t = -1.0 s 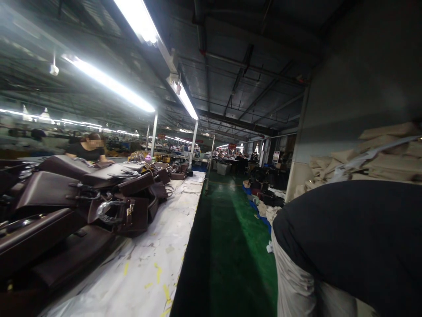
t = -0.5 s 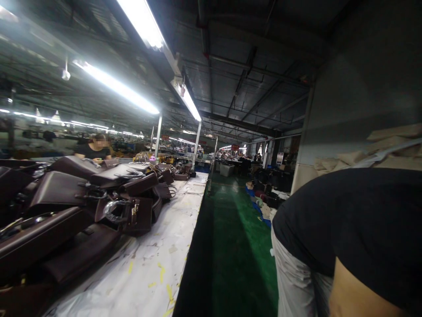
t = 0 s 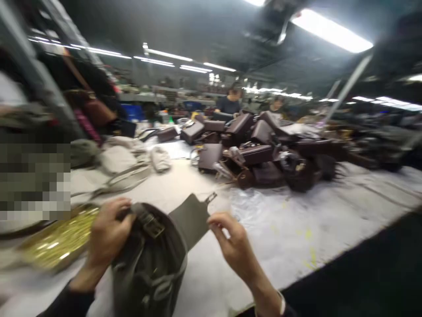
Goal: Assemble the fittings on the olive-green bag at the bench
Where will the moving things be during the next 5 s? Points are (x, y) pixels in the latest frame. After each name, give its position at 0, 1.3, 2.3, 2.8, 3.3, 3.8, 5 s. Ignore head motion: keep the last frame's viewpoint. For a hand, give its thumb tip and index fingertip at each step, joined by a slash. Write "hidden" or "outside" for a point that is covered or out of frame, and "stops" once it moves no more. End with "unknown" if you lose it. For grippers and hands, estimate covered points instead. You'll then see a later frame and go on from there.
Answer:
olive-green bag: (153, 260) (148, 316) (135, 312) (148, 301) (145, 295) (144, 307) outside
right hand: (208, 230)/(203, 231) (194, 248)/(176, 239) (178, 236)/(164, 231) (178, 235)/(168, 227) (172, 240)/(164, 240) (169, 244)/(165, 248) (91, 225)/(98, 229)

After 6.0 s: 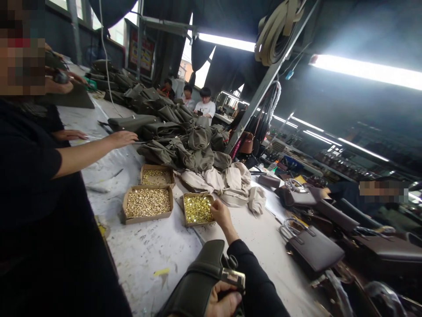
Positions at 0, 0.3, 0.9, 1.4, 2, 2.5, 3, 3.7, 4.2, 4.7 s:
olive-green bag: (206, 282) (218, 300) outside outside outside outside outside outside (219, 279) (212, 289)
small gold rivet: hidden (233, 205) (260, 293) (256, 292) (255, 293) (254, 293) (252, 294) (248, 296) (242, 295) (244, 303)
left hand: (236, 294)/(241, 287) (238, 274)/(240, 280) (253, 291)/(251, 295) (253, 296)/(254, 297) (253, 297)/(256, 296) (250, 297)/(252, 293) (252, 305)/(257, 304) (252, 304)/(246, 311) (247, 301)/(238, 300) outside/(240, 316)
right hand: (209, 205)/(212, 209) (235, 207)/(235, 209) (266, 299)/(260, 301) (265, 300)/(258, 301) (264, 298)/(257, 301) (263, 300)/(255, 299) (264, 307)/(259, 305) (268, 303)/(269, 302) (234, 276)/(232, 268) (249, 293)/(238, 266)

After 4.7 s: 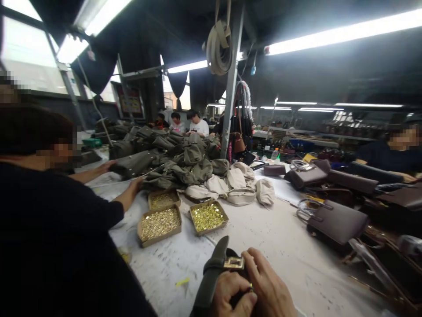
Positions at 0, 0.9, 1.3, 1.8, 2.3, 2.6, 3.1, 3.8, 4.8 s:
olive-green bag: (221, 282) (228, 299) (230, 297) (241, 315) outside outside outside outside outside
small gold rivet: (251, 287) hidden hidden (248, 266) hidden hidden hidden hidden hidden
left hand: (253, 300)/(251, 300) (251, 286)/(253, 297) (243, 275)/(245, 284) (248, 270)/(250, 273) (255, 264)/(252, 263) (260, 266)/(251, 264) (251, 265)/(246, 264) (238, 260)/(235, 260) (243, 251)/(242, 236)
right hand: (258, 278)/(242, 256) (256, 285)/(250, 258) (258, 276)/(253, 253) (264, 264)/(260, 251) (266, 257)/(260, 253) (265, 257)/(260, 256) (261, 265)/(259, 256) (252, 239)/(249, 244) (256, 240)/(252, 244)

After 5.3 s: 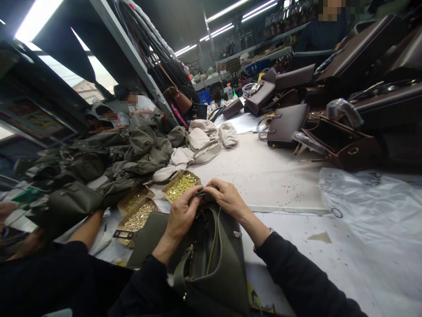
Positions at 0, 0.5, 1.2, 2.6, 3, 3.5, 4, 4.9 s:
olive-green bag: (204, 255) (208, 250) (210, 252) (209, 258) (209, 258) (213, 259) (211, 261) (217, 248)
left hand: (199, 197)/(201, 188) (208, 190)/(209, 188) (209, 196)/(208, 193) (206, 197)/(212, 189) (205, 200)/(214, 194) (206, 202)/(215, 198) (205, 201)/(215, 193) (207, 195)/(215, 188)
right hand: (205, 189)/(205, 192) (211, 195)/(208, 189) (208, 190)/(207, 192) (208, 191)/(205, 186) (206, 218)/(204, 219) (211, 222)/(213, 225) (215, 223)/(216, 228) (220, 213)/(221, 214)

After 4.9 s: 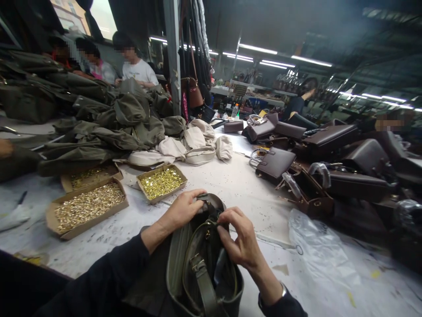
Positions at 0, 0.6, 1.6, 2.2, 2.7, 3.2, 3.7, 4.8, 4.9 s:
olive-green bag: (198, 262) (193, 261) (196, 262) (202, 266) (206, 268) stops
left hand: (203, 201)/(210, 197) (200, 202)/(205, 190) (211, 205)/(211, 198) (216, 208)/(215, 201) (224, 212)/(221, 205) stops
right hand: (220, 225)/(221, 227) (210, 208)/(208, 208) (215, 209)/(214, 208) (220, 210)/(217, 210) (225, 212)/(226, 212) stops

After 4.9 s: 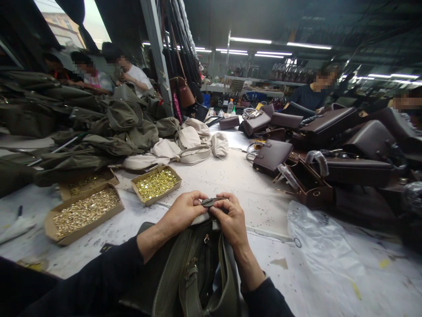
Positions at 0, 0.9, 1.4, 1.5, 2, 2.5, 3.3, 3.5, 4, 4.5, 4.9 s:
olive-green bag: (193, 267) (191, 268) (191, 269) (191, 269) (192, 262) (195, 264) (201, 251) (203, 246) (206, 246) (203, 248) (207, 247)
left hand: (210, 210)/(210, 203) (207, 208)/(209, 202) (206, 208)/(208, 202) (208, 209)/(209, 201) (207, 207)/(205, 198) (208, 205)/(203, 194) stops
right hand: (213, 208)/(213, 208) (211, 205)/(211, 205) (210, 206)/(214, 200) (209, 205)/(212, 200) (206, 204)/(206, 199) (206, 201)/(206, 198) (210, 202)/(207, 202) (210, 201)/(207, 201) (208, 198)/(209, 200) (205, 199)/(207, 202) (209, 201)/(210, 203)

